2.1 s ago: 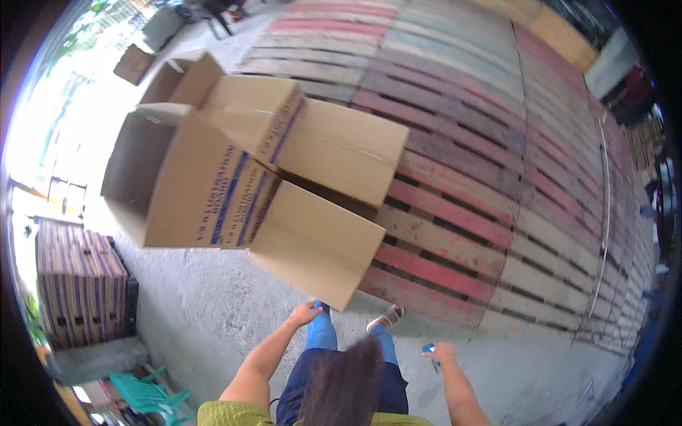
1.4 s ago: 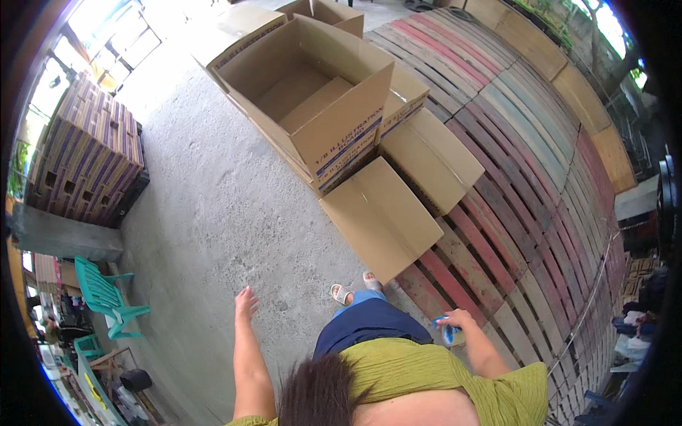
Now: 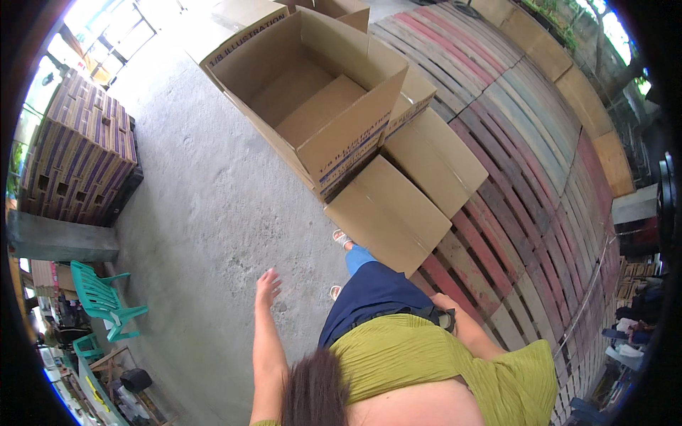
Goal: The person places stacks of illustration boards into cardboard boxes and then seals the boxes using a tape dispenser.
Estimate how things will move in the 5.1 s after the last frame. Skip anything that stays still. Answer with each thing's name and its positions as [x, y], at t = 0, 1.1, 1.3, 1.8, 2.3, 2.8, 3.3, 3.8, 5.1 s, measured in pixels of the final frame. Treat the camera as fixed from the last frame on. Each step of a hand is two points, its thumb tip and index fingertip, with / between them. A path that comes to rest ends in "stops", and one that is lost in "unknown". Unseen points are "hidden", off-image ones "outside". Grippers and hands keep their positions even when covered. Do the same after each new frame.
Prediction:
blue tape dispenser: [444, 317] [439, 327] [448, 312] [467, 292] [460, 281] [462, 306] [462, 306] [484, 316] [463, 321]
left hand: [272, 270]/[273, 271] [274, 311]/[272, 312] [289, 325]/[287, 327] [297, 317]/[295, 319] [272, 310]/[273, 315] [328, 269]/[322, 264] [292, 318]/[286, 318] [304, 212]/[274, 205] [303, 295]/[297, 295]
right hand: [422, 304]/[425, 300] [430, 319]/[437, 312] [440, 303]/[447, 293] [454, 286]/[459, 276] [454, 280]/[460, 268] [453, 301]/[459, 294] [452, 299]/[460, 287] [477, 302]/[486, 296] [450, 312]/[459, 304]

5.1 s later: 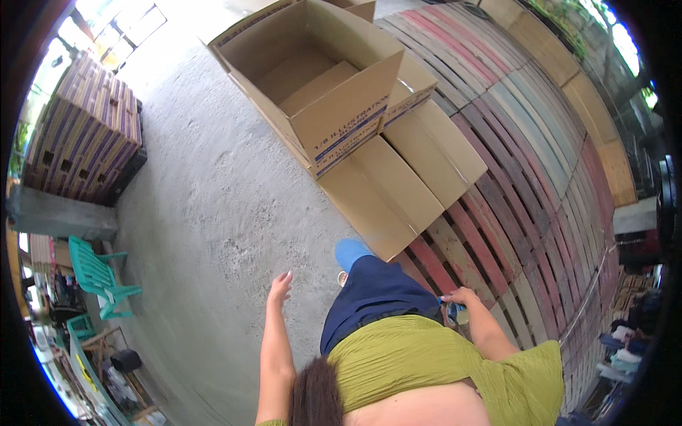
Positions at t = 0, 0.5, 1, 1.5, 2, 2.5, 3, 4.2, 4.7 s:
blue tape dispenser: [455, 311] [383, 198] [369, 200] [307, 207] [221, 220] [187, 121] [217, 9] hidden hidden
left hand: [292, 271]/[286, 272] [232, 227]/[233, 235] [220, 226]/[224, 231] [253, 348]/[259, 346] [233, 384]/[237, 381] [270, 333]/[276, 333] [201, 263]/[206, 268] unknown
right hand: [442, 300]/[452, 294] [369, 192]/[380, 188] [352, 195]/[363, 187] [284, 215]/[294, 195] [206, 226]/[213, 208] [181, 129]/[183, 110] [223, 17]/[214, 3] [162, 338]/[166, 343] [179, 416]/[182, 417]

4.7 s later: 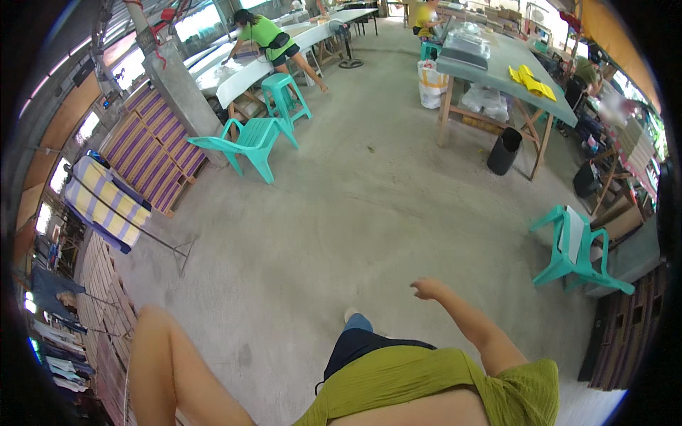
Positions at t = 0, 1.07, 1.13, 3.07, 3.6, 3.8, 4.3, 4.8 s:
left hand: [320, 371]/[324, 340] [363, 15]/[370, 17] [362, 17]/[369, 19] outside outside outside outside outside
right hand: [410, 297]/[405, 288] [419, 118]/[423, 124] [411, 105]/[415, 109] [396, 36]/[398, 37] [398, 28]/[400, 29] [397, 17]/[399, 18] [401, 22]/[402, 24] [408, 14]/[410, 16]

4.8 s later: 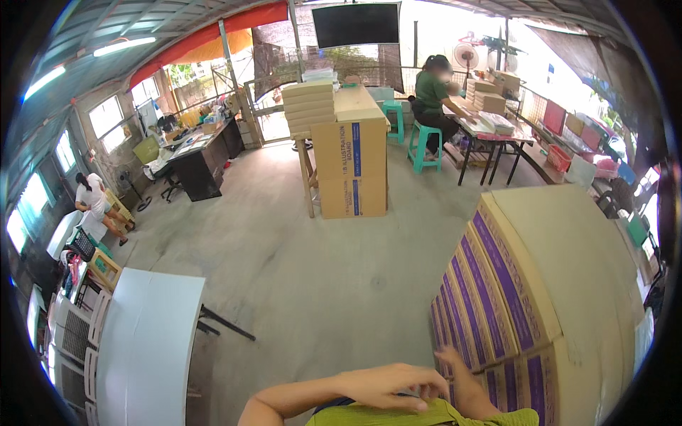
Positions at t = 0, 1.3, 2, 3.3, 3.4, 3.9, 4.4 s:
flattened cardboard box with blue print: [351, 171] [351, 171] [362, 173] [354, 158] [352, 161] [336, 210] [252, 235]
left hand: [427, 409]/[449, 392] [365, 132]/[361, 128] [359, 126]/[357, 123] [367, 85]/[369, 85] [369, 86]/[373, 87] [436, 124]/[436, 129] [405, 155]/[400, 161]
right hand: [444, 354]/[449, 350] [426, 180]/[428, 182] [399, 139]/[400, 140] [359, 105]/[355, 105] [357, 112]/[351, 112] [322, 133]/[314, 128] [301, 156]/[294, 167]

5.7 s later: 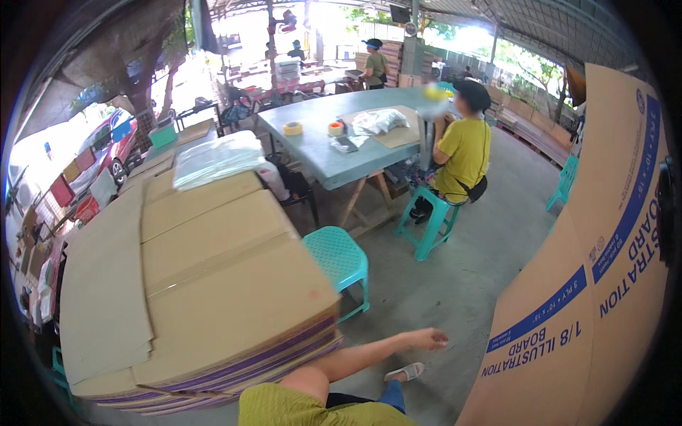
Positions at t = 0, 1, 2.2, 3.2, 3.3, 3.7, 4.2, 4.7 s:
flattened cardboard box with blue print: [586, 282] [577, 159] [544, 114] [526, 105] [526, 103] [527, 109] [535, 115] [534, 115]
left hand: [439, 348]/[440, 344] [480, 236]/[473, 238] [486, 172]/[481, 175] [503, 152]/[502, 157] [502, 144]/[501, 148] [505, 125]/[503, 129] [499, 120]/[497, 123] [525, 104]/[525, 106]
right hand: [555, 424]/[561, 421] [589, 209]/[591, 212] [559, 137]/[560, 137] [549, 119]/[549, 120] [546, 114]/[546, 115] [543, 116]/[544, 116] [539, 115]/[538, 115] [537, 115]/[536, 115]

